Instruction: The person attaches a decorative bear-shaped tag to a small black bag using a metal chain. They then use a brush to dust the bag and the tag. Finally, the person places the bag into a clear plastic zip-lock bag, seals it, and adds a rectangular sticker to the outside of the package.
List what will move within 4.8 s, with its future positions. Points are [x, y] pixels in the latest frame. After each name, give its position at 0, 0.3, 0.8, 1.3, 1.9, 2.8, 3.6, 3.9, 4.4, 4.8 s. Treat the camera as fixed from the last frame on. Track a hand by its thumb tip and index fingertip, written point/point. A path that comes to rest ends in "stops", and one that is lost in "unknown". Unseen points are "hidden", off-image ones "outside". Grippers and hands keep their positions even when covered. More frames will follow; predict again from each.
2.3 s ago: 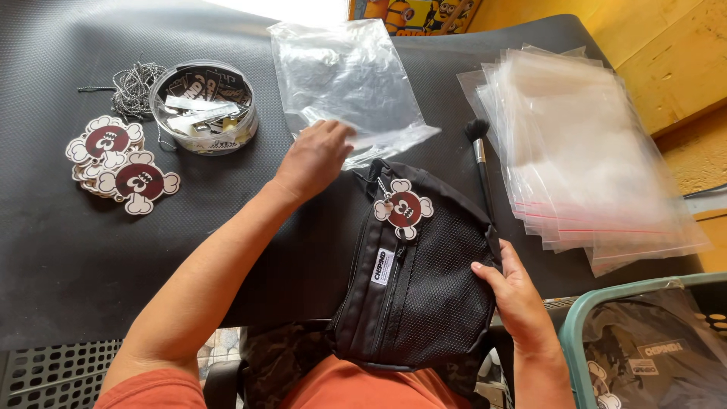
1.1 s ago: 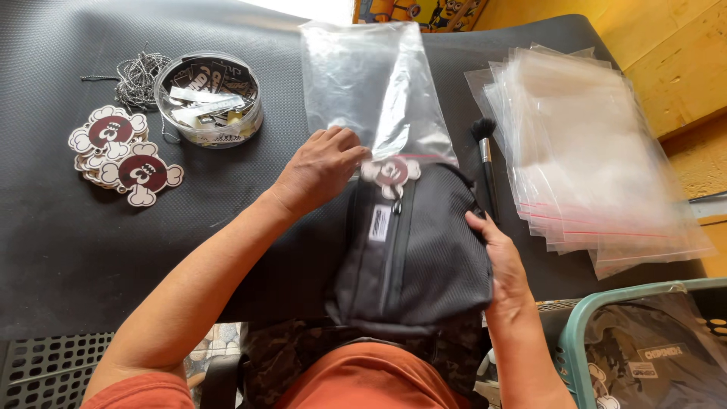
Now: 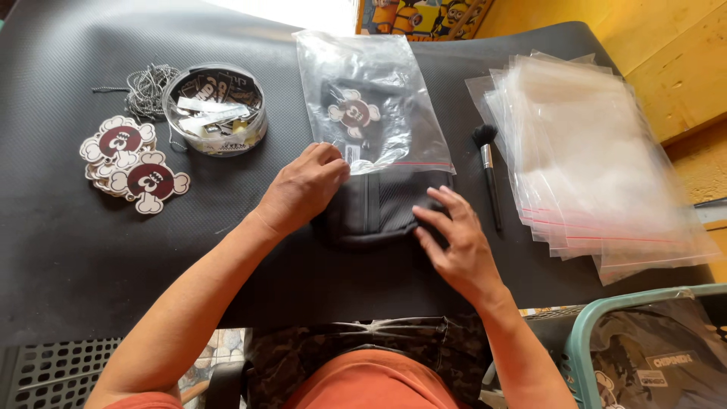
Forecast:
small black zip pouch with bear tag: [381, 165] [376, 147] [376, 182] [370, 152] [370, 142] [363, 124] [371, 129] stops
clear zip-lock bag with red seal: [369, 105] [368, 101] [374, 128] [370, 123] [369, 124] [366, 121] [371, 132] stops
left hand: [344, 173]/[341, 176] [341, 173]/[338, 178] [328, 206]/[328, 208] [313, 194]/[319, 192] [309, 187]/[301, 190] [306, 192]/[300, 194] [326, 207]/[331, 197] [302, 201]/[288, 188] [304, 209]/[300, 181] [304, 212]/[302, 177]
right hand: [417, 232]/[416, 210] [422, 208]/[430, 162] [377, 273]/[393, 206] [376, 227]/[390, 188] [343, 227]/[339, 214] [374, 200]/[378, 169] [441, 216]/[443, 188] [463, 205]/[462, 189] [454, 210]/[454, 189] [453, 212]/[456, 190]

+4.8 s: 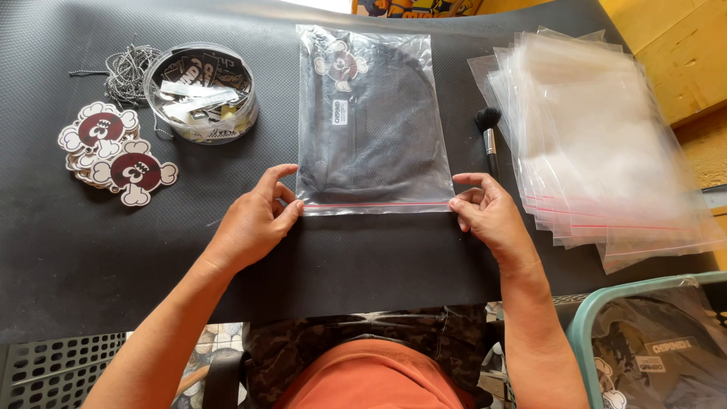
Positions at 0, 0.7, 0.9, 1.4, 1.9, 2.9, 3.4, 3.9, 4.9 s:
left hand: [298, 205]/[296, 168] [358, 222]/[369, 209] [400, 218]/[409, 211] [403, 217]/[401, 218] [402, 217]/[401, 219] [400, 221]/[401, 220] [400, 221]/[401, 221] [397, 220]/[400, 219] [374, 218]/[373, 217]
right hand: [453, 202]/[457, 178] [450, 208]/[451, 201] [452, 207]/[452, 201] [456, 215]/[454, 206] [453, 227]/[440, 210] [450, 234]/[433, 211] [447, 233]/[425, 212] [438, 233]/[417, 212] [426, 239]/[408, 211]

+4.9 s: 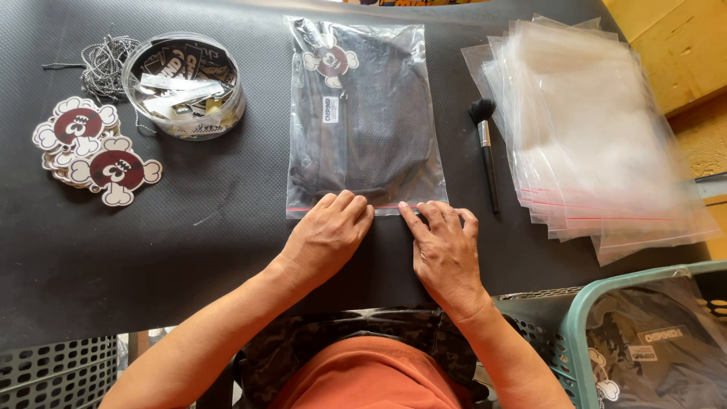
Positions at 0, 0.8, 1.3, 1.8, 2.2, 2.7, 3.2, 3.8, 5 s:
clear zip-lock bag with red seal: [362, 118] [348, 118] [342, 112] [358, 110] [355, 122] [364, 118] [359, 118] [363, 104] [361, 113]
rectangular black logo sticker: hidden hidden [195, 94] [180, 30] [418, 145] [395, 229] [395, 241] [363, 172] [368, 132]
left hand: [366, 215]/[365, 213] [343, 209]/[342, 212] [339, 208]/[340, 208] [343, 212]/[339, 218] [349, 212]/[347, 209] [348, 206]/[343, 209] [345, 201]/[341, 204] [357, 171]/[350, 175] [333, 196]/[337, 190]
right hand: [420, 235]/[401, 207] [236, 111]/[232, 103] [194, 106]/[197, 98] [203, 52]/[198, 40] [422, 152]/[415, 136] [401, 239]/[390, 221] [404, 251]/[391, 238] [340, 214]/[347, 173] [332, 225]/[338, 184]

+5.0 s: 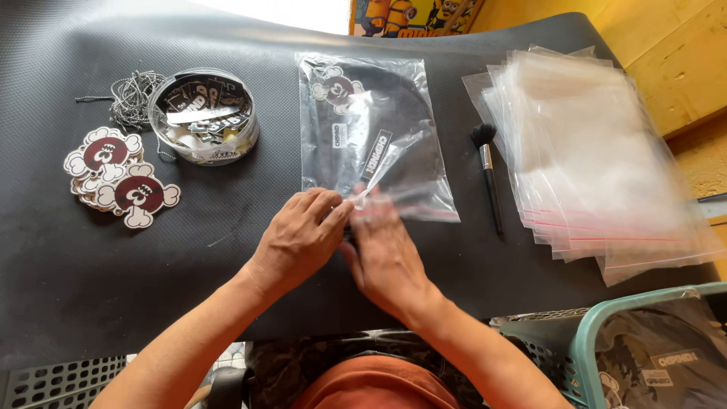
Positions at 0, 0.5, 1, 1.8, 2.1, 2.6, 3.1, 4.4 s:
left hand: [344, 214]/[349, 208] [322, 232]/[329, 229] [366, 233]/[370, 229] [372, 234]/[376, 235] [372, 236]/[371, 240] [376, 238]/[370, 242] [374, 242]/[374, 237] [378, 244]/[377, 242]
right hand: [343, 243]/[349, 203] [443, 229]/[431, 216] [428, 236]/[411, 224] [427, 238]/[410, 228] [426, 239]/[410, 229] [425, 242]/[409, 228] [426, 246]/[407, 225] [419, 246]/[402, 227]

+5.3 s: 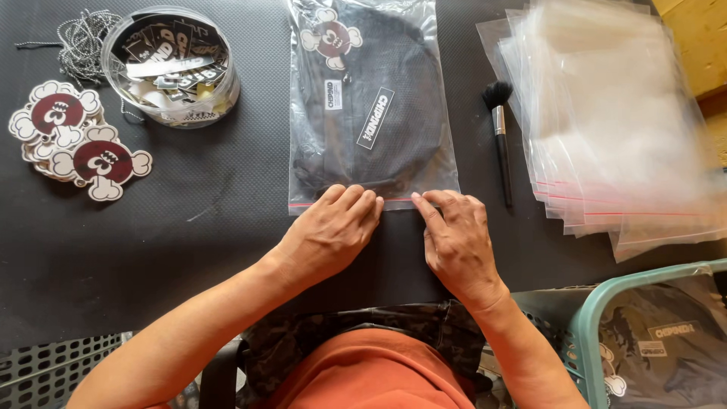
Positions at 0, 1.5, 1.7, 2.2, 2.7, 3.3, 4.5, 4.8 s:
left hand: [375, 219]/[374, 210] [374, 223]/[372, 218] [377, 223]/[375, 216] [292, 200]/[281, 212] [294, 206]/[295, 211] [287, 211]/[277, 203] [289, 218]/[296, 216] [289, 214]/[297, 217]
right hand: [431, 220]/[416, 197] [422, 222]/[406, 201] [417, 221]/[395, 202] [411, 223]/[392, 202] stops

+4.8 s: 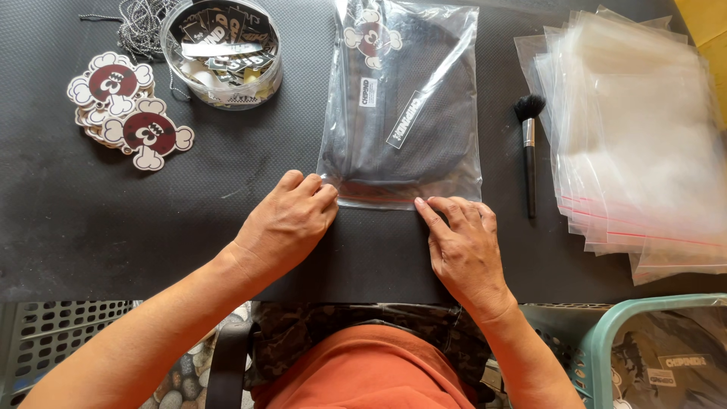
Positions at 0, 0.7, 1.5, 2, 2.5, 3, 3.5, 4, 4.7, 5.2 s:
left hand: [321, 202]/[327, 206] [337, 217]/[342, 195] [350, 212]/[363, 193] [376, 209]/[382, 205] [377, 210]/[381, 206] [386, 209]/[390, 205] [385, 210]/[389, 209] [387, 213]/[383, 215] [395, 219]/[394, 214] [399, 221]/[398, 212]

